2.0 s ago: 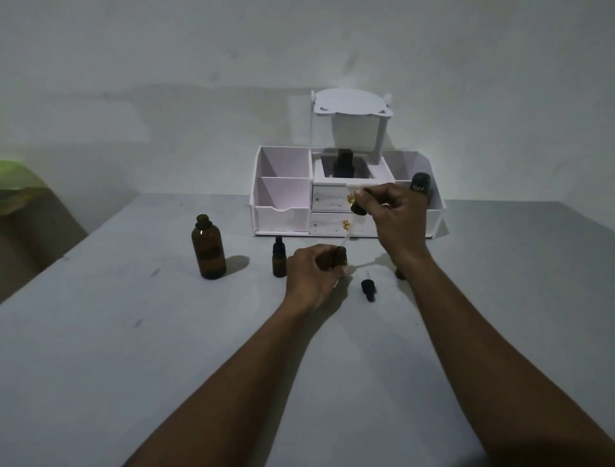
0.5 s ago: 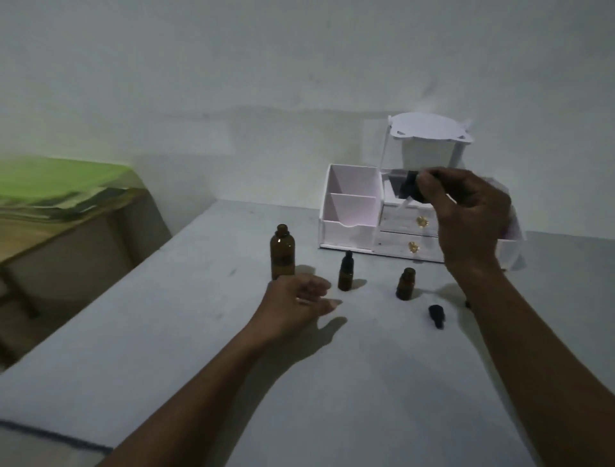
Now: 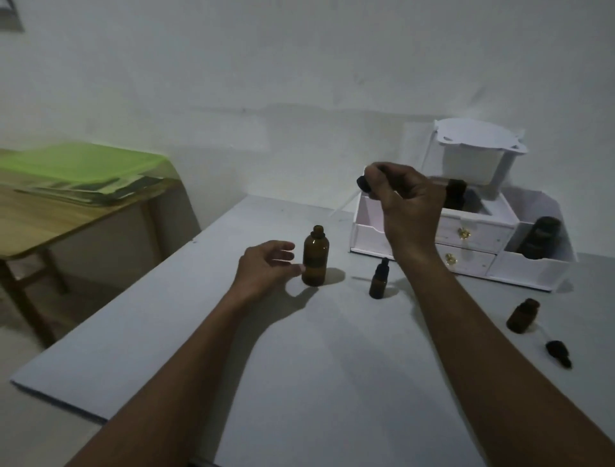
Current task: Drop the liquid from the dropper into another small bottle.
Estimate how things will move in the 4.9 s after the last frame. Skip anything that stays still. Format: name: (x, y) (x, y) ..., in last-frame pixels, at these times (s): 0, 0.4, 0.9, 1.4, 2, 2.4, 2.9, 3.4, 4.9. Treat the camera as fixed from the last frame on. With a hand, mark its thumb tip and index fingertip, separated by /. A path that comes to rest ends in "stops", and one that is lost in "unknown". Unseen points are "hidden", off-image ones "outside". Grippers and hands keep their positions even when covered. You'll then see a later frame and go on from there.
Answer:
large glass dropper with black bulb: (364, 185) (350, 186) (320, 219) (316, 231) (315, 230) (352, 172) (487, 225) (499, 235) (504, 227)
left hand: (303, 268)/(296, 247) (312, 274)/(308, 247) (318, 270)/(310, 249) (321, 275)/(311, 253) (318, 273)/(310, 252) (310, 249)/(290, 226) (452, 313)/(434, 282) (471, 311)/(443, 278) (457, 321)/(439, 287)
right hand: (370, 169)/(372, 163) (354, 170)/(356, 166) (318, 206)/(321, 203) (314, 215)/(316, 213) (315, 211)/(316, 211) (355, 152)/(356, 153) (491, 204)/(496, 203) (504, 212)/(510, 214) (515, 204)/(518, 202)

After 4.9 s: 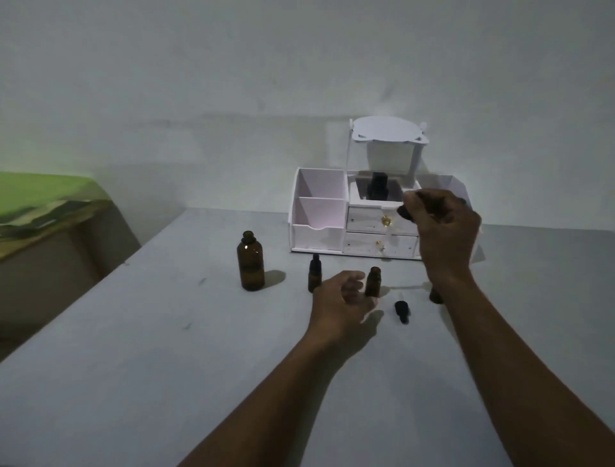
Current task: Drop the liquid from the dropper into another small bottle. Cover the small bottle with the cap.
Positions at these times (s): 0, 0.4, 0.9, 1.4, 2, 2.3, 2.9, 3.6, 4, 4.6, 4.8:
large glass dropper with black bulb: (405, 213) (319, 202) (272, 195) (248, 213) (248, 233) stops
small black dropper cap: (402, 310) (402, 310) (402, 310) (402, 310) (402, 310) (406, 302) (414, 285) (394, 249) (377, 263) stops
left hand: (382, 303)/(366, 274) (284, 306)/(282, 293) (254, 273)/(233, 252) (258, 273)/(241, 251) (250, 266)/(228, 245) (297, 286)/(296, 276) (383, 289)/(362, 262) (382, 287)/(371, 269) (380, 287)/(376, 273) stops
right hand: (409, 192)/(413, 190) (324, 186)/(327, 178) (274, 180)/(279, 174) (245, 200)/(249, 194) (261, 228)/(268, 211) (362, 271)/(365, 260) (406, 287)/(414, 279) (387, 252)/(396, 237) (370, 270)/(374, 251) (370, 266)/(379, 252) (377, 268)/(377, 250)

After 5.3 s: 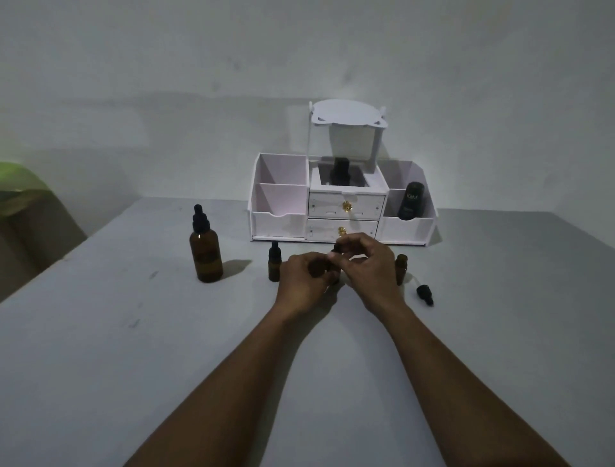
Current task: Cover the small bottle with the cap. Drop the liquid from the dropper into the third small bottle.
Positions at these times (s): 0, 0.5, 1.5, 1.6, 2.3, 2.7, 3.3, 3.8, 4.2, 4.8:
large glass dropper with black bulb: (200, 221) (200, 221) (200, 221) (200, 221) (200, 221) (199, 225) (200, 225) (218, 149) (375, 165) (437, 207)
left hand: (341, 274)/(341, 260) (341, 275)/(340, 262) (340, 281)/(323, 250) (329, 278)/(313, 255) (212, 258)/(181, 238) (217, 261)/(195, 240) (217, 259)/(196, 239) (210, 241)/(174, 213) (366, 282)/(357, 267) (414, 271)/(382, 247)
right hand: (330, 253)/(338, 240) (330, 252)/(339, 236) (329, 243)/(342, 219) (334, 235)/(346, 215) (197, 202)/(218, 184) (192, 210)/(196, 206) (194, 210)/(198, 207) (216, 131)/(219, 131) (378, 148)/(377, 146) (439, 191)/(439, 192)

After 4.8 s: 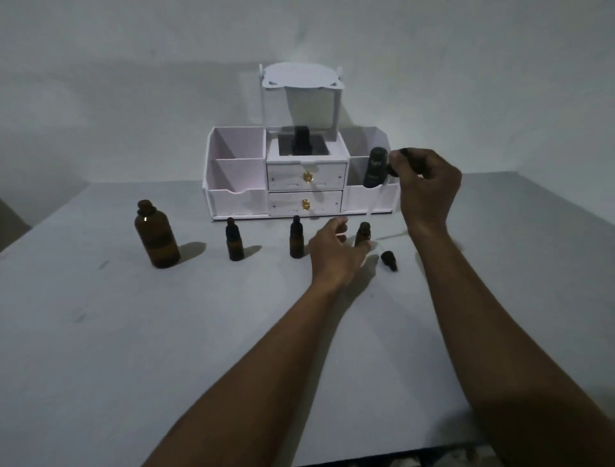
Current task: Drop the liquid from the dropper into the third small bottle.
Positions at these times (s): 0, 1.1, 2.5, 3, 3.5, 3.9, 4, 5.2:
large glass dropper with black bulb: (394, 169) (382, 184) (173, 135) (142, 157) (140, 204) (144, 207) (143, 207) (312, 137)
left hand: (376, 238)/(344, 216) (369, 239)/(356, 224) (138, 248)/(122, 236) (166, 245)/(145, 220) (162, 245)/(146, 222) (163, 243)/(145, 222) (162, 244)/(145, 222) (283, 224)/(278, 210)
right hand: (394, 152)/(395, 153) (381, 167)/(384, 168) (173, 118)/(177, 115) (136, 139)/(136, 135) (128, 188)/(134, 183) (136, 191)/(138, 191) (136, 191)/(138, 192) (312, 115)/(314, 112)

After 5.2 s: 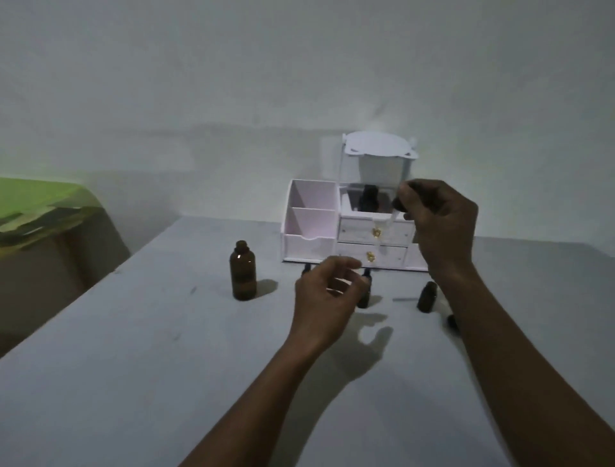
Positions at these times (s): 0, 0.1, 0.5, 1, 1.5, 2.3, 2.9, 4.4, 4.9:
large glass dropper with black bulb: (400, 204) (431, 215) (473, 238) (461, 245) (459, 251) (462, 241) (304, 212) (250, 208) (239, 232)
left hand: (365, 277)/(361, 263) (401, 288)/(396, 273) (442, 298)/(420, 275) (451, 302)/(431, 283) (439, 302)/(425, 283) (432, 303)/(416, 278) (250, 277)/(246, 263) (255, 279)/(237, 258) (253, 277)/(237, 256)
right hand: (404, 187)/(404, 184) (434, 199)/(435, 196) (474, 223)/(475, 221) (463, 230)/(463, 228) (461, 234)/(462, 237) (466, 225)/(469, 222) (308, 196)/(311, 193) (248, 193)/(252, 191) (235, 219)/(237, 215)

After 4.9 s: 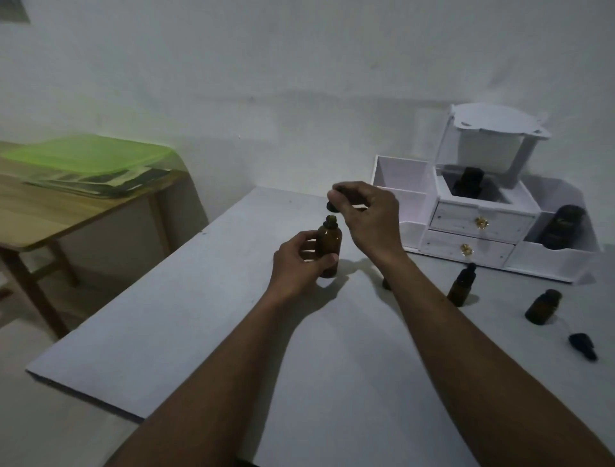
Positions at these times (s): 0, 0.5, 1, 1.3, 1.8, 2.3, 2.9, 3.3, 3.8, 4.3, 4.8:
large glass dropper with black bulb: (333, 206) (330, 221) (331, 221) (331, 220) (337, 189) (483, 167) outside outside (604, 256) (601, 257) outside
left hand: (341, 255)/(323, 231) (342, 256)/(324, 231) (341, 257)/(323, 232) (342, 257)/(323, 233) (340, 256)/(314, 217) (429, 267)/(417, 241) (576, 319)/(537, 278) (576, 313)/(539, 279) (567, 314)/(546, 294) (562, 313)/(543, 294) (560, 315)/(535, 279)
right hand: (332, 191)/(334, 187) (328, 205)/(330, 203) (330, 203)/(330, 206) (329, 204)/(329, 204) (337, 172)/(339, 169) (495, 147)/(498, 139) outside outside (614, 235)/(614, 238) (608, 236)/(613, 240) outside

